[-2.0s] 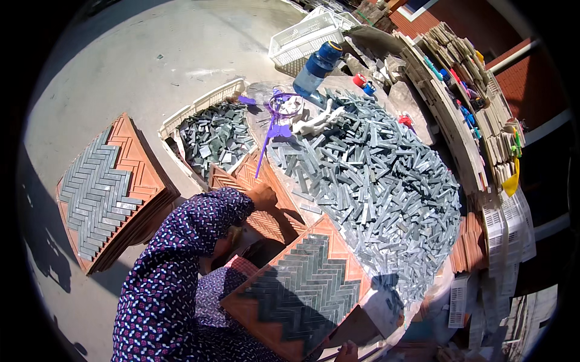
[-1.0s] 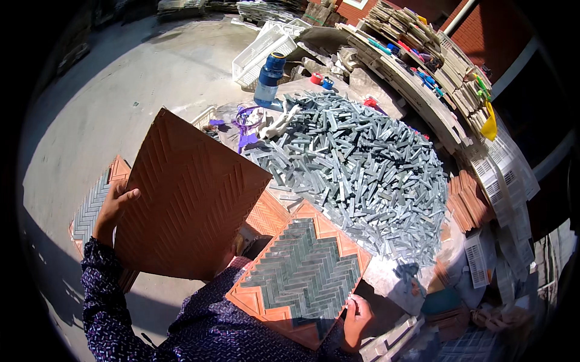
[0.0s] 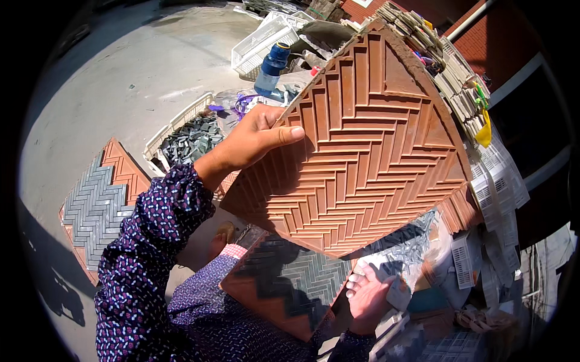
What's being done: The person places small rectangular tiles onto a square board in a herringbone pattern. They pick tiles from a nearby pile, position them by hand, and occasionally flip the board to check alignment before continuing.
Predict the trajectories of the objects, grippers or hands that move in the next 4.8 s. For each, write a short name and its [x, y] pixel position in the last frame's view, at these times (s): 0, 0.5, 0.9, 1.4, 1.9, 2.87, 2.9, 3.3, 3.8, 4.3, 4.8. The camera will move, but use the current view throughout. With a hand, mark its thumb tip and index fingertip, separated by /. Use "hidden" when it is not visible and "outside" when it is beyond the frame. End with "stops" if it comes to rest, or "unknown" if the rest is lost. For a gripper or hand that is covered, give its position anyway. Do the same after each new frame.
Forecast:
orange deep-grooved herringbone mold tray: [353, 149] [366, 267] [303, 273] [290, 270] [288, 266] [299, 254] [300, 254] [302, 255] [302, 257] [295, 263] [289, 270]
left hand: [304, 132]/[309, 131] [345, 218]/[379, 198] [253, 258]/[256, 237] [236, 249]/[242, 233] [239, 254]/[243, 251] [302, 192]/[313, 180] [302, 193]/[312, 181] [299, 197]/[307, 187] [286, 204]/[297, 185] [270, 219]/[273, 220] [263, 226]/[261, 229]
right hand: [396, 277]/[363, 264] [405, 297]/[400, 281] [338, 309]/[343, 294] [320, 301]/[331, 293] [312, 302]/[314, 300] [346, 235]/[358, 227] [346, 235]/[358, 227] [349, 238]/[359, 231] [343, 247]/[360, 241] [335, 283]/[327, 282] [324, 291]/[319, 294]

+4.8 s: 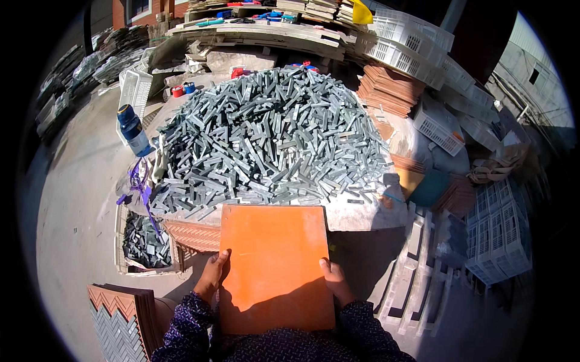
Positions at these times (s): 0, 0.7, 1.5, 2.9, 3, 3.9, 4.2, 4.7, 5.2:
orange deep-grooved herringbone mold tray: [275, 269] [278, 271] [275, 272] [272, 253] [273, 251] [274, 252] [275, 252] [277, 251] [270, 254]
left hand: [225, 253]/[229, 253] [241, 222]/[239, 208] [234, 254]/[237, 259] [225, 246]/[222, 241] [223, 239]/[215, 221] [230, 210]/[220, 207] [230, 196]/[225, 202] [230, 197]/[234, 205] [233, 242]/[238, 245]
right hand: [320, 263]/[320, 267] [309, 220]/[312, 210] [331, 258]/[324, 260] [320, 246]/[324, 245] [322, 234]/[330, 226] [317, 228]/[329, 218] [323, 233]/[327, 233] [328, 231]/[320, 235] [316, 245]/[310, 244]

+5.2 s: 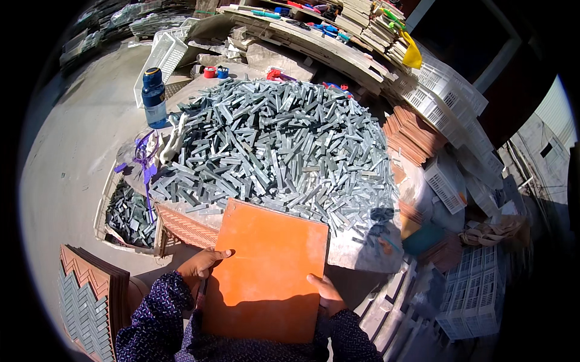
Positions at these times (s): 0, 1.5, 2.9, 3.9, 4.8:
orange shallow-ribbed herringbone board: hidden hidden [262, 270] [270, 270] [320, 184]
left hand: [230, 249]/[233, 253] [210, 246]/[214, 241] [218, 267]/[232, 257] [221, 291]/[215, 263] [252, 154]/[251, 128]
right hand: [312, 273]/[305, 269] [299, 277]/[293, 269] [311, 279]/[310, 269] [303, 307]/[320, 291] [339, 223]/[338, 223]

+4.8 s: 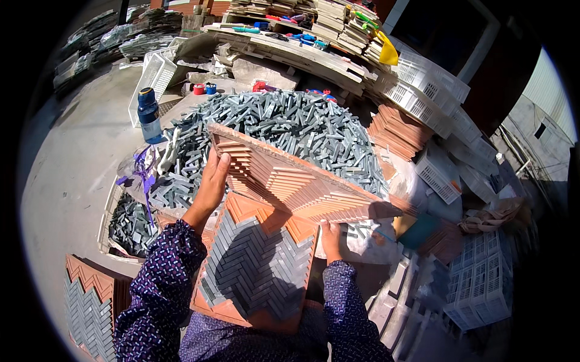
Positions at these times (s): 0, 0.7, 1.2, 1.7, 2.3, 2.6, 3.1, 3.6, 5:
orange shallow-ribbed herringbone board: [295, 181] [362, 185] [362, 190] [354, 189] stops
left hand: [226, 155]/[226, 134] [169, 267]/[172, 265] [198, 279]/[204, 276] [196, 283]/[204, 283] [241, 265]/[238, 236] unknown
right hand: [320, 218]/[320, 219] [371, 220]/[364, 224] [361, 231]/[366, 232] [310, 285]/[310, 280] [271, 262]/[285, 236] [260, 265]/[271, 239] [279, 240]/[276, 230] [309, 249]/[309, 244] [273, 321]/[271, 317]

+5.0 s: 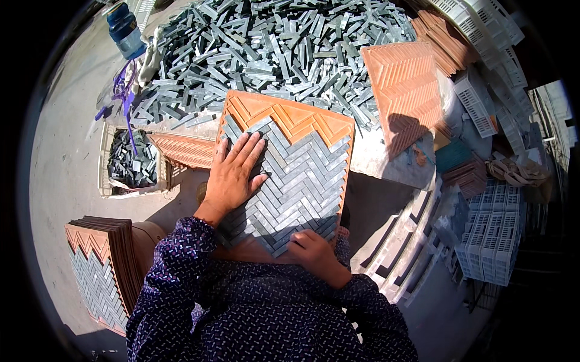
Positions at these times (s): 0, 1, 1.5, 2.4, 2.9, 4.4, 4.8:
small gray rectangular tile: hidden hidden [347, 173] [321, 249] [320, 247] hidden hidden
small gray rectangular tile: hidden hidden hidden hidden hidden [296, 233] [256, 240]
left hand: [264, 176]/[262, 140] [263, 173]/[264, 149] [259, 173]/[261, 149] [248, 171]/[255, 147] [250, 170]/[256, 147] [259, 171]/[263, 148] [247, 170]/[251, 143]
right hand: [294, 252]/[293, 247] [273, 127]/[271, 119] [341, 186]/[337, 173] [333, 248]/[332, 243] [326, 250]/[330, 246] [310, 233]/[309, 228] [258, 239]/[257, 235]

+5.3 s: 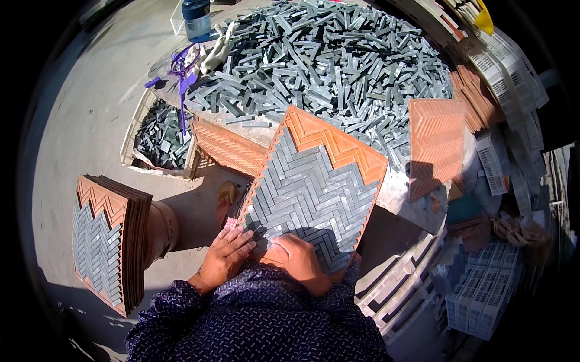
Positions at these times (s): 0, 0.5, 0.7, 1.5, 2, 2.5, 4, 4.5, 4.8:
small gray rectangular tile: [268, 245] [281, 246] [283, 245] hidden hidden hidden hidden hidden hidden
left hand: [244, 255]/[253, 243] [246, 259]/[261, 246] [245, 260]/[261, 248] [247, 264]/[261, 249] [262, 241]/[262, 208] [272, 228]/[269, 188] [290, 190]/[288, 152] [233, 225]/[226, 203] [242, 224]/[239, 218]
right hand: [276, 246]/[276, 241] [288, 254]/[287, 245] [288, 249]/[286, 239] [273, 263]/[269, 245] [292, 231]/[306, 197] [293, 227]/[312, 193] [328, 206]/[348, 183] [311, 229]/[311, 220] [360, 164]/[359, 161]

